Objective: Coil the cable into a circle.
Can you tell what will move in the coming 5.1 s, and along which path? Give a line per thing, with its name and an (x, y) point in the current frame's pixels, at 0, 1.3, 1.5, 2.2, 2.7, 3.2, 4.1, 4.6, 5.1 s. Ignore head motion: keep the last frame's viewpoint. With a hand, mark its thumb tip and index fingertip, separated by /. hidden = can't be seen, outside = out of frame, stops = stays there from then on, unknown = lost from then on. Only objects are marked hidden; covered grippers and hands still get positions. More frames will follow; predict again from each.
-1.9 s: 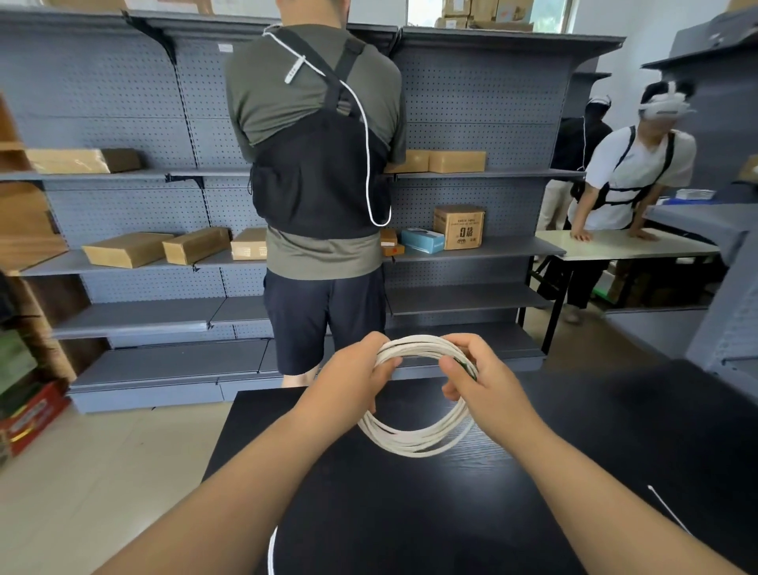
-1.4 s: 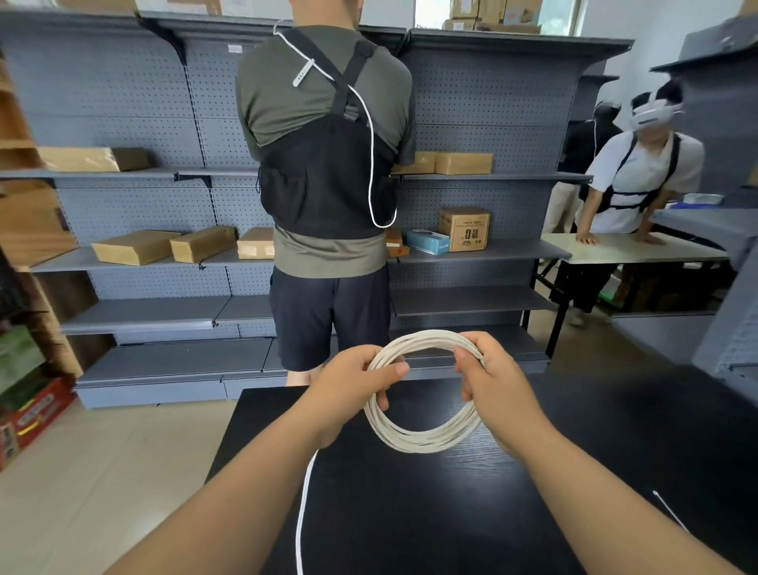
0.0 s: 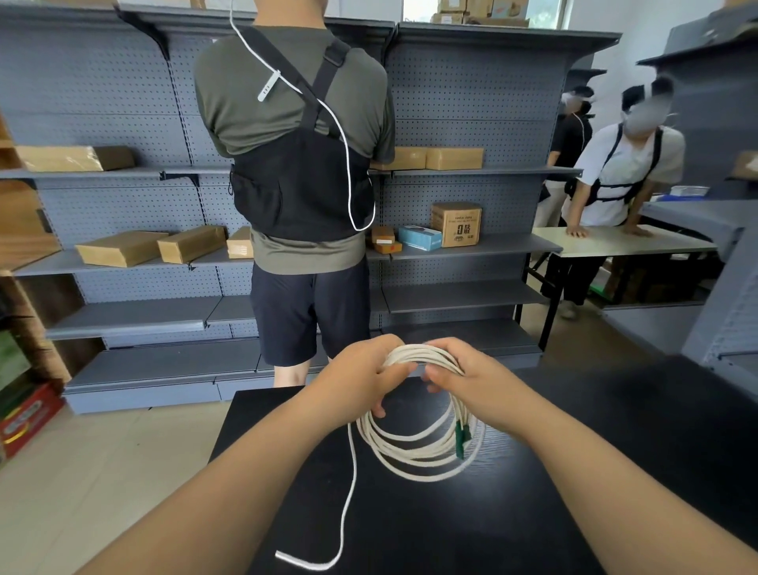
white cable with green connector: (420, 410) (422, 392) (422, 394) (422, 396) (428, 370) (425, 360) (414, 393) (414, 395) (422, 377)
left hand: (410, 357)/(404, 365) (412, 338)/(409, 344) (416, 349)/(411, 356) (406, 352)/(400, 364) (383, 325)/(404, 343) (385, 314)/(395, 315) (410, 338)/(408, 330) (408, 347)/(408, 357) (401, 328)/(408, 355)
right hand: (423, 364)/(414, 350) (436, 348)/(430, 350) (440, 344)/(432, 347) (436, 349)/(432, 347) (464, 327)/(454, 330) (461, 336)/(454, 341) (440, 341)/(430, 344) (442, 342)/(432, 345) (459, 337)/(448, 343)

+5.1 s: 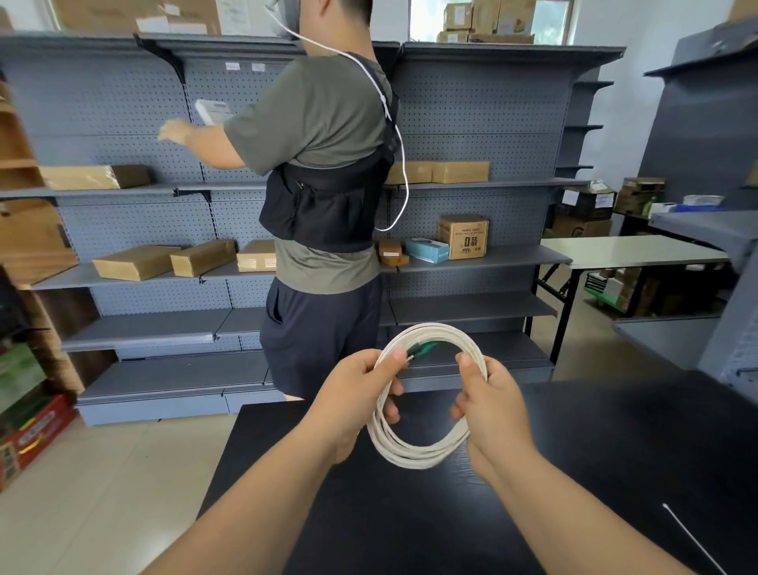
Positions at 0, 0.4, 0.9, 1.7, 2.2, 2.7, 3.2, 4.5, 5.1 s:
white cable with green connector: (424, 395) (416, 401) (412, 415) (414, 412) (429, 401) (423, 388) (407, 383) (417, 370) (414, 369)
left hand: (402, 345)/(409, 373) (396, 345)/(397, 376) (397, 354)/(395, 392) (395, 352)/(408, 379) (407, 364)/(415, 379) (399, 343)/(403, 345) (406, 330)/(407, 332) (399, 324)/(403, 326) (395, 332)/(400, 329)
right hand: (462, 353)/(450, 359) (442, 356)/(437, 348) (433, 351)/(424, 358) (432, 350)/(423, 349) (460, 341)/(449, 350) (458, 347)/(450, 345) (450, 343)/(432, 347) (456, 327)/(440, 333) (454, 330)/(440, 330)

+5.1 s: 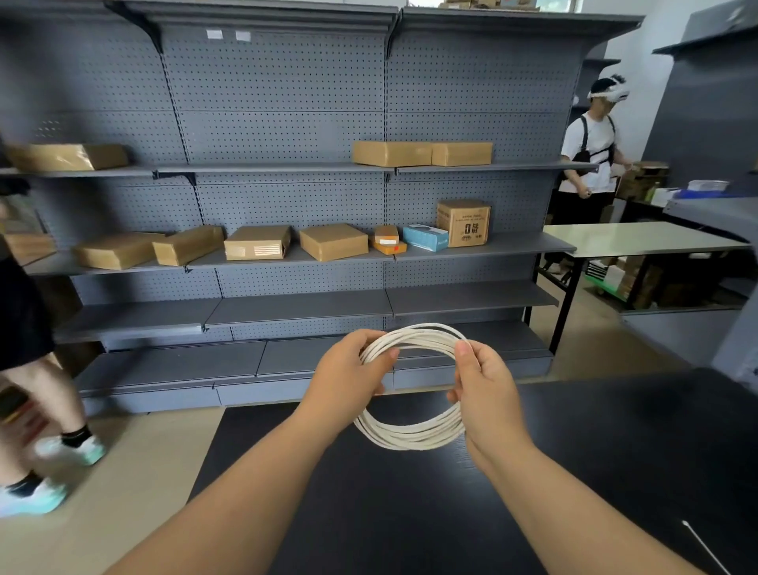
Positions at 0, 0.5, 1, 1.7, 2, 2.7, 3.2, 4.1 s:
white cable with green connector: (413, 387) (417, 384) (428, 394) (502, 397) (513, 394) (474, 375) (481, 360) (518, 345)
left hand: (391, 343)/(397, 339) (390, 337)/(394, 344) (407, 353)/(404, 350) (544, 484)/(499, 336) (553, 466)/(484, 314) (464, 412)/(449, 307) (447, 373)/(441, 332) (490, 329)/(486, 318)
right hand: (461, 340)/(444, 340) (465, 337)/(448, 338) (482, 340)/(462, 343) (539, 334)/(515, 338) (540, 330)/(521, 333) (517, 321)/(501, 333) (518, 323)/(498, 334) (525, 356)/(528, 330)

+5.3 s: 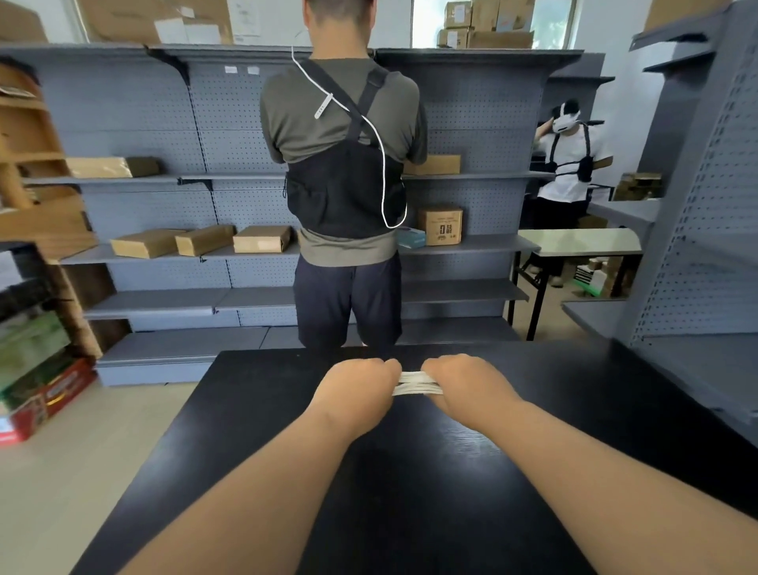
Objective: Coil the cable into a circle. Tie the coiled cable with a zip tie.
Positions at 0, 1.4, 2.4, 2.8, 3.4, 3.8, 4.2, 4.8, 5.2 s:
white cable with green connector: (415, 383) (388, 361) (450, 445) (461, 448) stops
white zip tie: hidden hidden (545, 446) (545, 446) (545, 446) (545, 446) (547, 448) (550, 460) (530, 456)
left hand: (381, 378)/(382, 375) (363, 353)/(365, 350) (443, 449)/(443, 429) (458, 451)/(454, 429) (464, 449)/(455, 418) stops
right hand: (427, 377)/(428, 377) (401, 359)/(403, 355) (456, 451)/(449, 424) (463, 454)/(460, 433) (462, 452)/(456, 424) (478, 451)/(483, 424) (547, 460)/(554, 457) (570, 474)/(568, 481) (551, 471)/(550, 472)

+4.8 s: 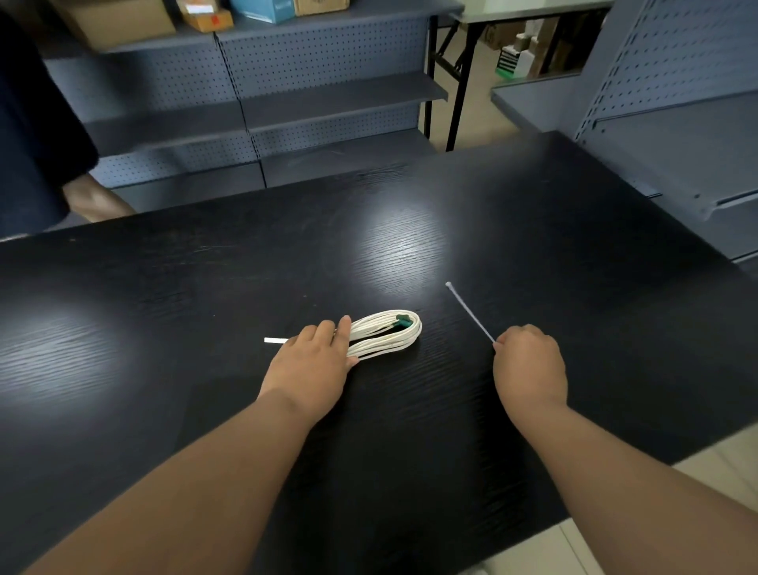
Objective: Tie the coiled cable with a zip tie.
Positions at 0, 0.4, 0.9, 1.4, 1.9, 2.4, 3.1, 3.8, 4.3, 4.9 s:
white zip tie: (482, 328) (454, 329) (437, 332) (444, 335) (438, 340) (364, 342) (363, 353) (364, 336) stops
left hand: (357, 348)/(350, 301) (358, 347)/(349, 301) (361, 354)/(348, 301) (347, 366)/(338, 335) (340, 348)/(348, 308) (340, 334)/(340, 298) (346, 345)/(343, 302) (346, 373)/(333, 333) (350, 359)/(337, 333) (340, 312)/(333, 334)
right hand: (507, 343)/(504, 350) (484, 345)/(481, 343) (442, 330)/(431, 337) (449, 332)/(441, 331) (453, 350)/(441, 356) (386, 353)/(378, 356) (390, 376)/(367, 365) (367, 314)/(366, 317) (365, 318)/(365, 313) (368, 326)/(367, 324)

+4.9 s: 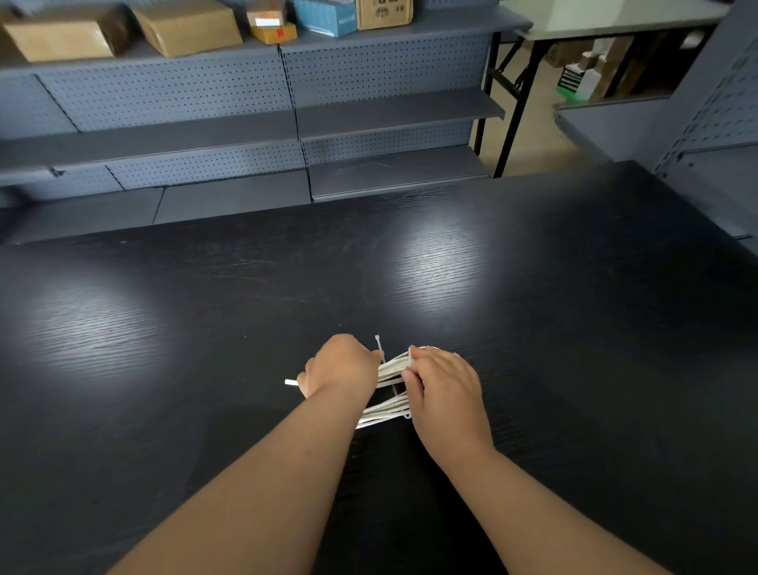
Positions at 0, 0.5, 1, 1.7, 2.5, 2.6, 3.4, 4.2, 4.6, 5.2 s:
left hand: (376, 346)/(366, 370) (373, 348)/(362, 351) (378, 343)/(382, 353) (382, 347)/(393, 352) (389, 350)/(398, 358) (387, 350)/(396, 358) (392, 353)/(399, 360) (390, 359)/(401, 361) (392, 385)/(404, 363) (398, 426)/(402, 354)
right hand: (406, 369)/(405, 364) (410, 372)/(402, 370) (406, 361)/(399, 349) (396, 363)/(391, 349) (398, 360)/(391, 373) (396, 361)/(389, 372) (397, 359)/(392, 362) (396, 358)/(406, 354) stops

